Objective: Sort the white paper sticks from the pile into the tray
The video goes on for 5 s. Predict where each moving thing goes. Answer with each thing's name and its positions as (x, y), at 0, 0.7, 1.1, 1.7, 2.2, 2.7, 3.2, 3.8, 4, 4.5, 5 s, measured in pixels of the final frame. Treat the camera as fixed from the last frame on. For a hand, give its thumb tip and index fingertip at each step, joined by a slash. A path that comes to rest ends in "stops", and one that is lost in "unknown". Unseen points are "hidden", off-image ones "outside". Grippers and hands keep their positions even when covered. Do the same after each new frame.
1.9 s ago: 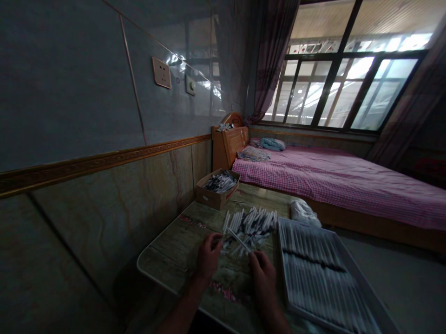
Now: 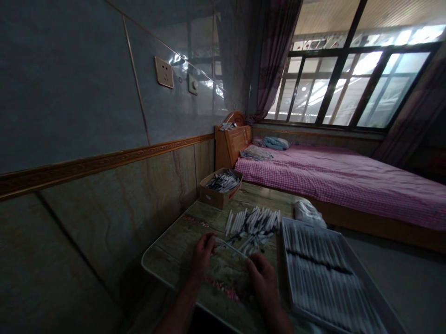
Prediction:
left hand: (215, 237)/(216, 237) (215, 236)/(216, 237) (218, 237)/(218, 238) (220, 235)/(219, 232) (222, 235)/(219, 228) (223, 237)/(221, 232) (218, 238)/(218, 234) (225, 249)/(228, 245) (229, 251)/(234, 248) (226, 246)/(229, 240) (232, 251)/(236, 248)
right hand: (247, 260)/(247, 265) (247, 261)/(246, 263) (245, 264)/(239, 259) (240, 265)/(237, 272) (298, 246)/(297, 255) (297, 237)/(295, 242) (244, 260)/(237, 249) (239, 258)/(237, 258) (239, 258)/(238, 258) (246, 256)/(243, 253) (250, 259)/(244, 251)

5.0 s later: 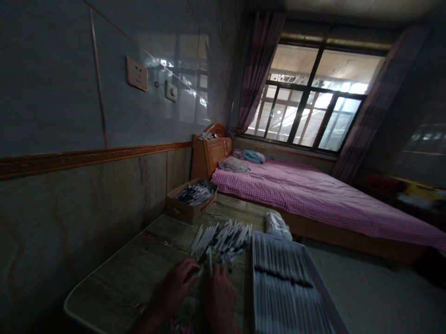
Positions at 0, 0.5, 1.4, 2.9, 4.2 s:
white pen-like stick: (210, 262) (211, 262) (210, 263) (168, 252) (165, 254)
left hand: (196, 273)/(202, 269) (196, 274)/(202, 270) (197, 279)/(207, 271) (179, 254)/(181, 256) (174, 250)/(175, 255)
right hand: (217, 281)/(211, 272) (220, 277)/(216, 272) (217, 279)/(214, 273) (207, 266)/(206, 263) (207, 278)/(207, 281)

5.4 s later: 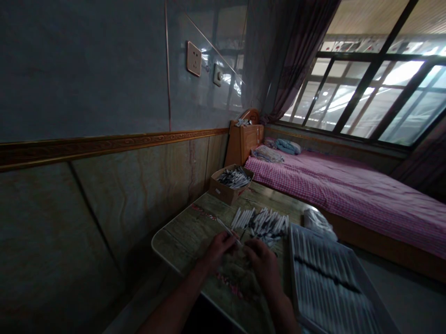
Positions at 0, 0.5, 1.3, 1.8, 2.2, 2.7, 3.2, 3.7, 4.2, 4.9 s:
white pen-like stick: (229, 231) (224, 230) (230, 234) (231, 236) (231, 236) (231, 237) (228, 236) (230, 236) (230, 236) (268, 255)
left hand: (236, 236)/(236, 237) (227, 229)/(226, 229) (236, 237)/(234, 235) (239, 239)/(236, 237) (239, 239)/(236, 237) (240, 240)/(236, 238) (241, 242)/(237, 241) (242, 244)/(238, 242) (243, 245)/(240, 246) (250, 261)/(251, 256)
right hand: (249, 247)/(245, 249) (258, 248)/(253, 245) (247, 249)/(244, 246) (246, 248)/(243, 246) (246, 248)/(243, 247) (247, 248)/(244, 247) (246, 247)/(243, 250) (249, 248)/(244, 259) (247, 255)/(240, 258) (283, 259)/(275, 266)

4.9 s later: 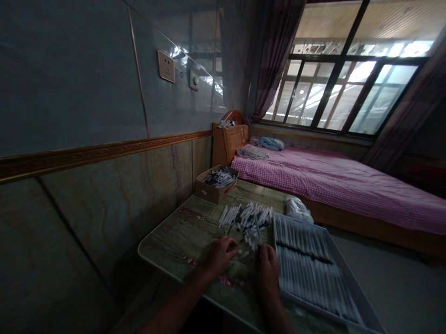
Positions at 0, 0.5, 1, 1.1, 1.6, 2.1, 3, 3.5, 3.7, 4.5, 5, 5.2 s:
white pen-like stick: (251, 243) (243, 233) (230, 240) (230, 240) (231, 240) (230, 241) (229, 242) (256, 244) hidden hidden hidden hidden
left hand: (236, 252)/(238, 248) (229, 236)/(227, 230) (214, 225)/(212, 225) (215, 226)/(213, 225) (218, 228)/(217, 224) (220, 228)/(218, 227) (224, 230)/(221, 225) (220, 226)/(219, 220) (225, 229)/(223, 223) (227, 232)/(226, 228) stops
right hand: (263, 244)/(258, 252) (253, 247)/(250, 250) (244, 251)/(243, 257) (243, 250)/(243, 256) (244, 251)/(245, 257) (243, 254)/(240, 252) (240, 253)/(237, 263) (258, 250)/(256, 255) (288, 241)/(285, 246) (291, 237)/(291, 239) (259, 232)/(255, 228) (252, 226)/(245, 222)

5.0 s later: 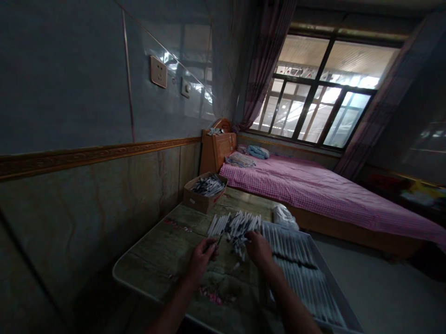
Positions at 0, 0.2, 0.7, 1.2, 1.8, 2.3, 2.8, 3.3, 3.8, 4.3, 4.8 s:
white pen-like stick: hidden hidden hidden (220, 239) (210, 243) (210, 242) (205, 239) (199, 239) stops
left hand: (217, 244)/(216, 241) (217, 245)/(216, 242) (218, 245)/(218, 243) (219, 248)/(219, 241) (214, 242)/(213, 243) (213, 239)/(212, 244) (207, 235)/(205, 241) (201, 235)/(201, 239) stops
right hand: (249, 242)/(245, 238) (242, 235)/(235, 232) (236, 235)/(232, 237) (234, 245)/(226, 241) (238, 249)/(233, 248) (245, 261)/(239, 252) (241, 262)/(235, 258) (213, 263)/(210, 261) (209, 273)/(209, 271) (225, 272)/(213, 259) (211, 267)/(205, 267)

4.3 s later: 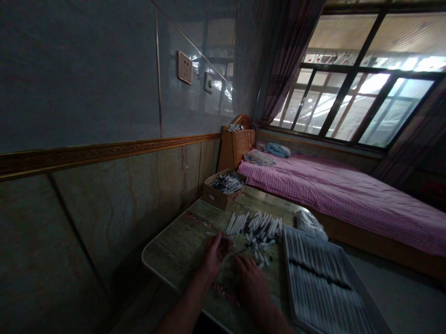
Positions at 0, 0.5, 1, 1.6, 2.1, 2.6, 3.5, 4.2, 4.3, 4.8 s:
white pen-like stick: (220, 237) (220, 235) (220, 234) (222, 236) (223, 238) (225, 237) (225, 238) (232, 245) stops
thin dark pen refill: (240, 251) (241, 247) (242, 241) (242, 240) (242, 241) (242, 242) hidden hidden hidden hidden
left hand: (223, 232)/(223, 236) (220, 232)/(222, 236) (223, 232)/(222, 235) (225, 235)/(224, 237) (228, 236)/(226, 238) (229, 238)/(228, 239) (226, 239)/(227, 237) (235, 243)/(233, 243) stops
right hand: (244, 274)/(232, 258) (229, 266)/(223, 265) (247, 256)/(243, 257) (260, 247)/(257, 244) (257, 248)/(254, 245) (260, 251)/(256, 247) (259, 266)/(254, 261) (253, 255)/(251, 257) (252, 256)/(250, 256) (255, 253)/(253, 256)

